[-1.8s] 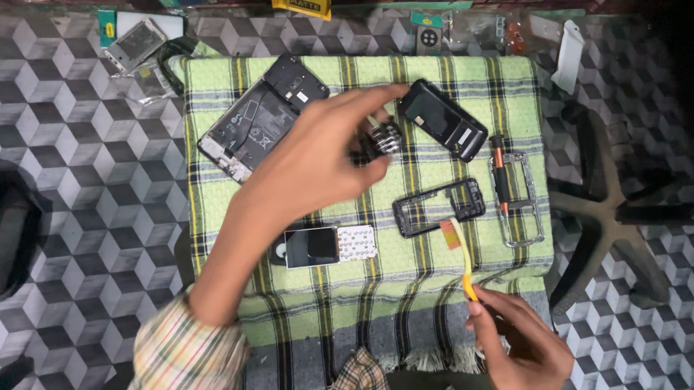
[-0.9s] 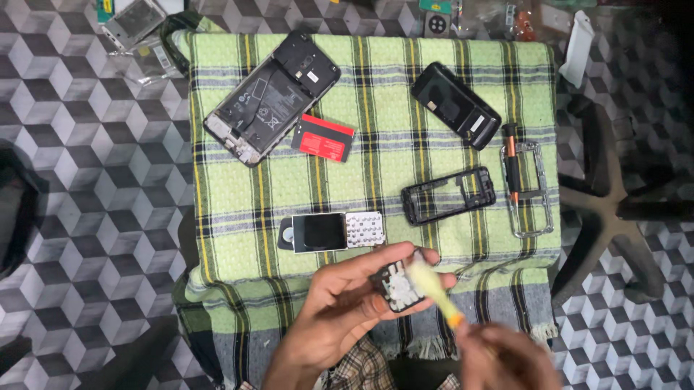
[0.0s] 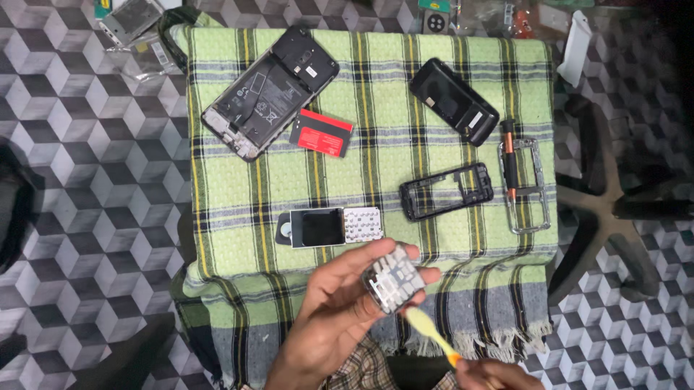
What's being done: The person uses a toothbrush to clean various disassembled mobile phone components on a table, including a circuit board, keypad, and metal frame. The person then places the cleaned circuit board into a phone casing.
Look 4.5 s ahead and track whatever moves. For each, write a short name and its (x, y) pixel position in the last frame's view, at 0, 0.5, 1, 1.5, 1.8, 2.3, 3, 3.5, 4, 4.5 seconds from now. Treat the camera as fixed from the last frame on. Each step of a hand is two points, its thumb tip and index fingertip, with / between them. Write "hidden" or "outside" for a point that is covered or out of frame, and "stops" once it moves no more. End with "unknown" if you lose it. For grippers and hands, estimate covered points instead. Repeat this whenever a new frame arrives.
yellow and orange toothbrush: (452, 356) (462, 315) (447, 330) (474, 343) (522, 309) (514, 303) (532, 211) (541, 220) (530, 225) (467, 249)
black phone keypad: (393, 280) (398, 278) (399, 295) (414, 305) (426, 336) (424, 339) (366, 129) (363, 135) stops
left hand: (377, 296)/(389, 242) (375, 284)/(377, 255) (365, 281)/(381, 265) (395, 326)/(392, 284) (404, 347)/(407, 313) (402, 352)/(407, 317) (353, 129)/(352, 110) (338, 188)/(344, 159) (398, 250)/(388, 220) (420, 219)/(412, 153)
right hand: (468, 363)/(471, 359) (469, 349)/(467, 340) (461, 357)/(462, 342) (465, 346)/(471, 320) (457, 341)/(458, 320) (459, 346)/(451, 321) (505, 227)/(528, 215) (514, 227)/(531, 216) (517, 233)/(527, 218) (483, 265)/(477, 244)

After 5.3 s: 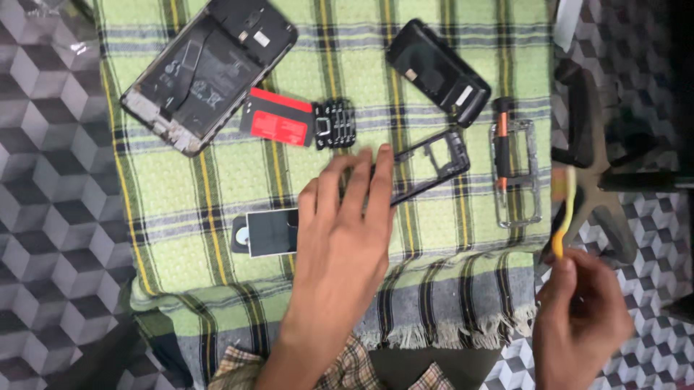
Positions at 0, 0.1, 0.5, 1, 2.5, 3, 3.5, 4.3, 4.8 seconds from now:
yellow and orange toothbrush: (558, 242) (557, 220) (547, 221) (663, 276) hidden (411, 365) (451, 329) (430, 355) (419, 313)
black and copper screwdriver: (502, 154) (502, 154) (458, 147) (387, 136) (363, 157) stops
silver phone front frame with clear window: (516, 172) (516, 172) (516, 172) (566, 209) (371, 340) (373, 348) (369, 353) (363, 333) (362, 331)
left hand: (382, 216)/(385, 153) (398, 222)/(426, 161) (505, 153)/(503, 155) (350, 169)/(370, 143) (324, 299)/(361, 283) (332, 302)/(379, 289) (335, 305)/(386, 287) (312, 309)/(352, 277) (329, 316)/(358, 265)
right hand: (565, 257)/(560, 251) (561, 239)/(552, 233) (517, 232)/(535, 218) (633, 250)/(612, 253) (408, 389)/(412, 343) (430, 370)/(438, 350) (457, 352)/(454, 336) (423, 369)/(418, 351) (434, 344)/(428, 328)

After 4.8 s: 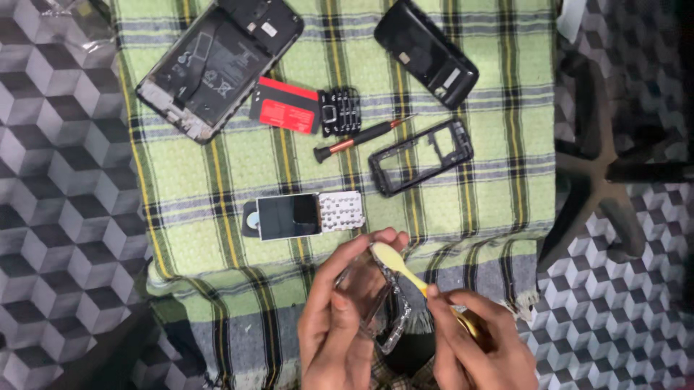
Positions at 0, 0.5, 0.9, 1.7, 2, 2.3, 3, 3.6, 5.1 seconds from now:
yellow and orange toothbrush: (428, 291) (438, 305) (442, 304) (447, 302) (464, 305) (599, 329) (641, 319) (491, 323) (489, 273)
silver phone front frame with clear window: (374, 299) (388, 302) (399, 300) (428, 309) (421, 307) (504, 308) (445, 211) (400, 277) (427, 295)
left hand: (343, 282)/(370, 237) (352, 289)/(382, 240) (362, 282)/(392, 237) (379, 274)/(409, 228) (378, 278)/(407, 227) (508, 370)/(502, 255) (506, 228)/(532, 182) (339, 235)/(393, 214) (419, 311)/(435, 248)
right hand: (443, 322)/(438, 305) (447, 335)/(446, 322) (445, 337)/(446, 327) (450, 332)/(450, 321) (468, 338)/(474, 318) (573, 343)/(589, 343) (623, 344)/(640, 342) (504, 332)/(508, 320) (443, 278)/(451, 259)

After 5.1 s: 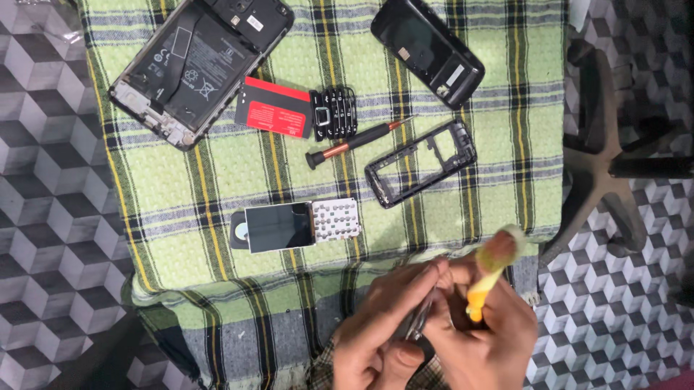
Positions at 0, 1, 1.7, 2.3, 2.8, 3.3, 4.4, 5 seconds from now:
yellow and orange toothbrush: (481, 288) (443, 331) (425, 331) (443, 335) (418, 352) (406, 331) (419, 296) (429, 256)
silver phone front frame with clear window: (416, 317) (395, 327) (412, 324) (391, 317) (401, 304) (394, 302) (351, 276) (359, 222)
left hand: (405, 349)/(425, 270) (357, 311)/(392, 262) (358, 291)/(407, 251) (347, 293)/(388, 249) (333, 281)/(390, 240) (319, 272)/(385, 248) (271, 264)/(325, 209) (285, 205)/(337, 154)
right hand: (435, 293)/(443, 273) (451, 344)/(454, 331) (444, 328)/(450, 328) (456, 340)/(462, 337) (432, 349)/(442, 336) (425, 356)/(437, 343) (442, 321)/(433, 307) (443, 279)/(430, 250)

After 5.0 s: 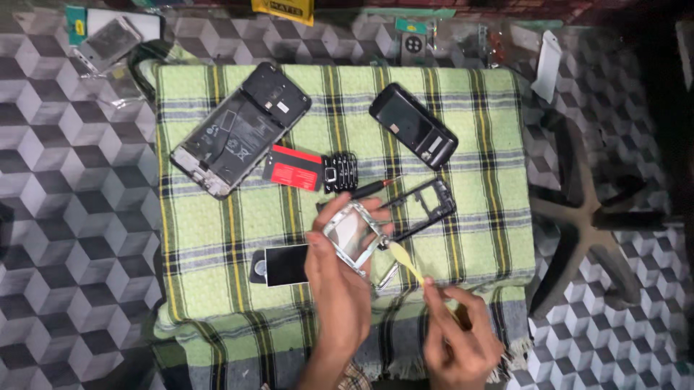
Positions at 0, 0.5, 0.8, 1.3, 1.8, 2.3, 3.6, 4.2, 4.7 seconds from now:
yellow and orange toothbrush: (423, 282) (384, 296) (408, 290) (474, 299) (444, 278) (409, 315) (488, 309) (434, 354) (486, 318)
silver phone front frame with clear window: (363, 246) (370, 245) (368, 247) (413, 240) (411, 238) (402, 237) (428, 267) (460, 271) (461, 271)
left hand: (306, 231)/(345, 194) (319, 230)/(354, 195) (317, 233)/(348, 190) (388, 240)/(379, 224) (364, 241)/(387, 220) (324, 250)/(376, 235) (393, 273)/(392, 253) (426, 305)/(407, 252) (420, 295)/(407, 245)
right hand: (437, 303)/(423, 275) (409, 301)/(399, 277) (420, 301)/(413, 278) (459, 315)/(464, 299) (436, 322)/(433, 286) (424, 344)/(412, 318) (471, 342)/(475, 331) (452, 355)/(449, 340) (502, 328)/(508, 307)

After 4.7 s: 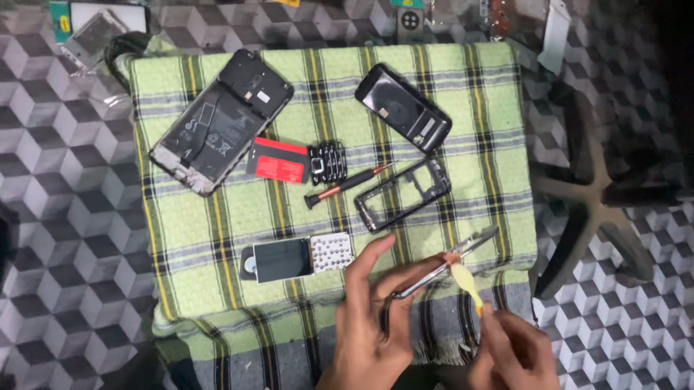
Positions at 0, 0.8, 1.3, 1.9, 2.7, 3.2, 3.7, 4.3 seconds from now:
yellow and orange toothbrush: (480, 309) (495, 275) (539, 268) (472, 295) (419, 327) (466, 301) (442, 279) (471, 256)
silver phone front frame with clear window: (445, 265) (412, 243) (446, 305) (426, 270) (419, 253) (419, 253) (428, 249) (420, 249)
left hand: (405, 292)/(388, 241) (397, 275)/(391, 243) (420, 345)/(406, 257) (420, 300)/(393, 245) (423, 282)/(389, 245) (416, 277)/(392, 244) (420, 277)/(398, 240) (421, 280)/(391, 234)
right hand: (497, 318)/(501, 296) (495, 311)/(502, 294) (476, 262)/(474, 247) (479, 308)/(488, 280) (440, 360)/(424, 334) (490, 345)/(469, 319) (480, 299)/(470, 273) (496, 285)/(488, 262)

